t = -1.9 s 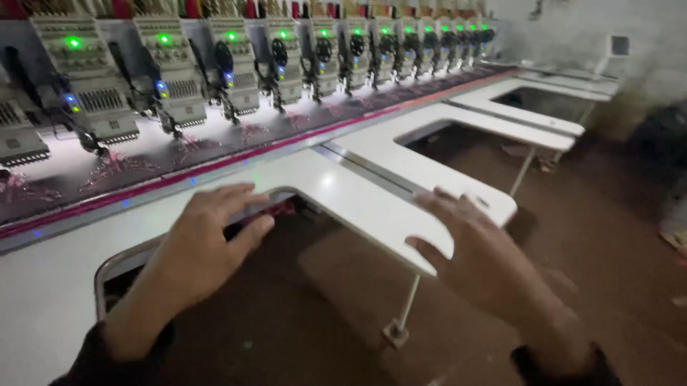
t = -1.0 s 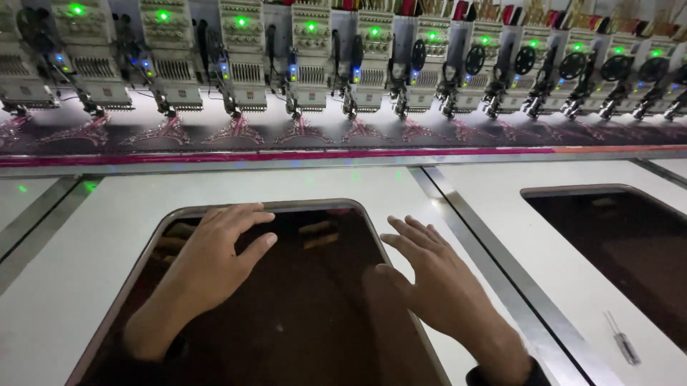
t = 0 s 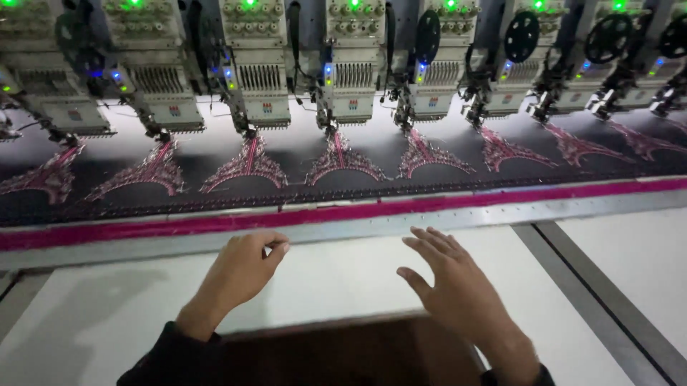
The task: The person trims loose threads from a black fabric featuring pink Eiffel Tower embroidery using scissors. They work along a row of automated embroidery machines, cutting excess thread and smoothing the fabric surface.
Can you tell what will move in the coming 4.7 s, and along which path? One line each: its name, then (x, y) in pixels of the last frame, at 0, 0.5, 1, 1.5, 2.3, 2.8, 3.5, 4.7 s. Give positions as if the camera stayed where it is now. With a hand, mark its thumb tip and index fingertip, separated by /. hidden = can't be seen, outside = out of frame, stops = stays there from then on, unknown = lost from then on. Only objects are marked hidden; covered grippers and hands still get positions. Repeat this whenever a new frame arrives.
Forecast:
left hand: (286, 246)/(289, 244) (321, 178)/(323, 188) (323, 171)/(313, 173) (316, 171)/(316, 172) (337, 155)/(340, 157) (332, 140)/(320, 146) (322, 139)/(317, 145) (317, 148)/(316, 159)
right hand: (400, 274)/(405, 240) (380, 194)/(376, 173) (386, 189)/(388, 173) (389, 186)/(390, 172) (405, 176)/(413, 165) stops

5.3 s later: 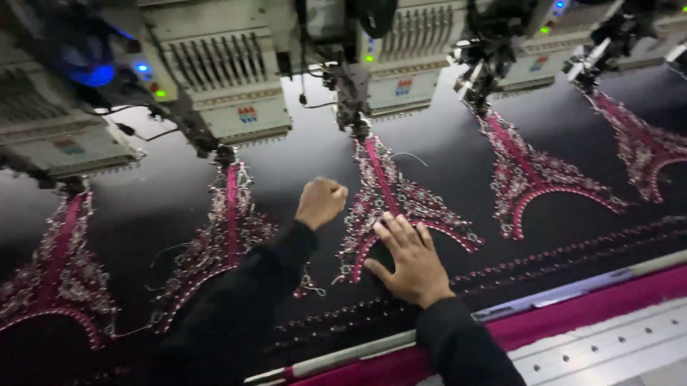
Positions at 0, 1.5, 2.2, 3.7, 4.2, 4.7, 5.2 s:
left hand: (344, 189)/(344, 201) (363, 203)/(369, 204) (341, 256)/(318, 261) (370, 192)/(371, 189) (367, 190)/(366, 184) (370, 199)/(362, 194) (376, 196)/(377, 191)
right hand: (364, 264)/(375, 225) (394, 232)/(413, 206) (394, 234)/(414, 208) (394, 228)/(412, 203) stops

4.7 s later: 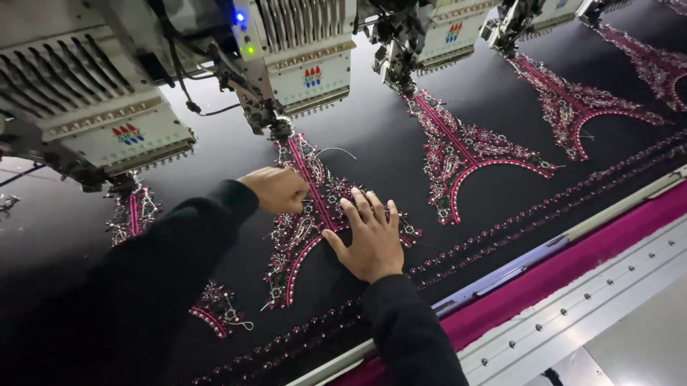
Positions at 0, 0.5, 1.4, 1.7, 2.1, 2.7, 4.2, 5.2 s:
left hand: (300, 204)/(292, 199) (304, 200)/(305, 195) (291, 172)/(294, 163) (294, 171)/(293, 170) (287, 179)/(281, 179) (322, 156)/(312, 153) (285, 201)/(277, 173) (315, 202)/(302, 173)
right hand: (325, 233)/(343, 202) (326, 233)/(345, 203) (323, 226)/(353, 191) (323, 224)/(353, 189) (327, 224)/(354, 190) (324, 215)/(353, 184) (327, 212)/(355, 186) (337, 211)/(350, 185)

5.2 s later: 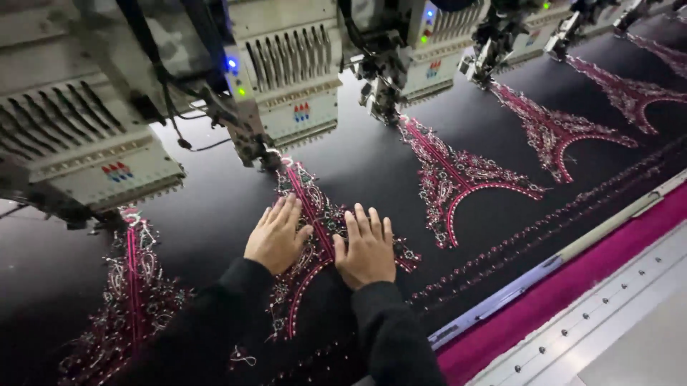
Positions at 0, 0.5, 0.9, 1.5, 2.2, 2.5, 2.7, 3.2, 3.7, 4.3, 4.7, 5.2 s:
loose pink thread: hidden hidden hidden hidden hidden (293, 231) (278, 243) (255, 326) (264, 274) (274, 242) (272, 266) hidden
left hand: (313, 230)/(299, 202) (277, 215)/(279, 209) (271, 221)/(274, 217) (320, 225)/(318, 219) (289, 221)/(292, 216) (283, 263)/(297, 244) (261, 256)/(271, 255) (241, 347)/(242, 350) (249, 275)/(258, 282) (265, 246)/(262, 245) (264, 244)/(256, 265) (265, 357)/(270, 320)
right hand: (334, 237)/(347, 212) (333, 239)/(348, 214) (334, 238)/(349, 214) (333, 237)/(347, 214) (334, 237)/(348, 214) (334, 237)/(348, 214) (333, 238)/(347, 216) (283, 294)/(280, 258) (285, 305)/(294, 265) (284, 292)/(306, 255) (286, 290)/(306, 253) (291, 291)/(302, 259)

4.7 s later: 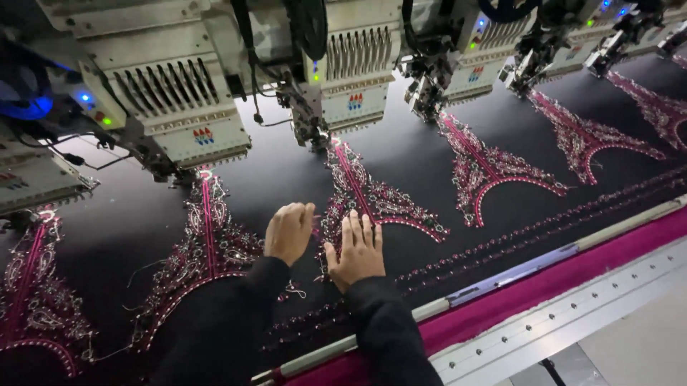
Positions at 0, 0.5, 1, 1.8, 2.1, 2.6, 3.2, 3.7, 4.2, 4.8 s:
loose white thread: (298, 293) (298, 293) (298, 293) (297, 277) (260, 286) (203, 301) (132, 320) (155, 325) (105, 356) (107, 358)
left hand: (312, 206)/(303, 223) (307, 293)/(314, 265) (263, 268)/(267, 272) (300, 279)/(302, 278) (277, 277)/(278, 274) (141, 309)/(145, 304) (135, 348)/(133, 345) (148, 335)/(145, 336) (78, 368)/(80, 364) (92, 371)/(89, 360)
right hand: (326, 247)/(345, 218) (330, 247)/(341, 222) (324, 257)/(336, 228) (314, 261)/(330, 232) (314, 261)/(330, 232) (246, 286)/(273, 250) (175, 325)/(205, 275) (181, 316)/(195, 279) (179, 311)/(208, 274) (165, 314)/(194, 279)

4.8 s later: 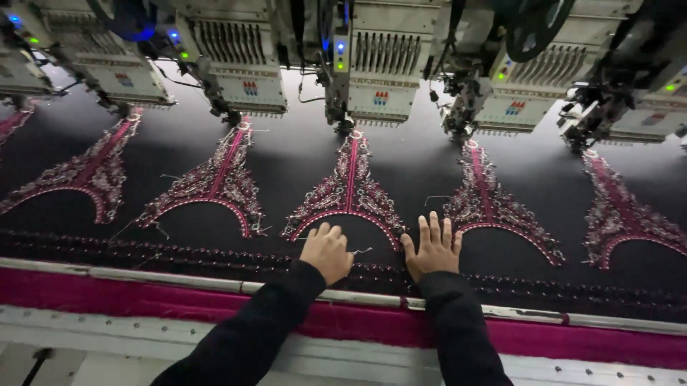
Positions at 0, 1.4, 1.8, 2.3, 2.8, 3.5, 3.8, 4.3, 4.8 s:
loose white thread: (362, 251) (329, 256) (312, 240) stops
left hand: (346, 255)/(339, 247) (318, 252)/(330, 249) (271, 237)/(272, 242) (236, 206)/(241, 203) (229, 212)/(233, 205) (295, 261)/(295, 260) (305, 265)/(298, 262) (308, 259)/(305, 257) (263, 230)/(258, 229)
right hand: (403, 237)/(422, 219) (399, 235)/(421, 219) (397, 236)/(420, 219) (399, 239)/(417, 220) (398, 235)/(418, 217) (354, 241)/(372, 219) stops

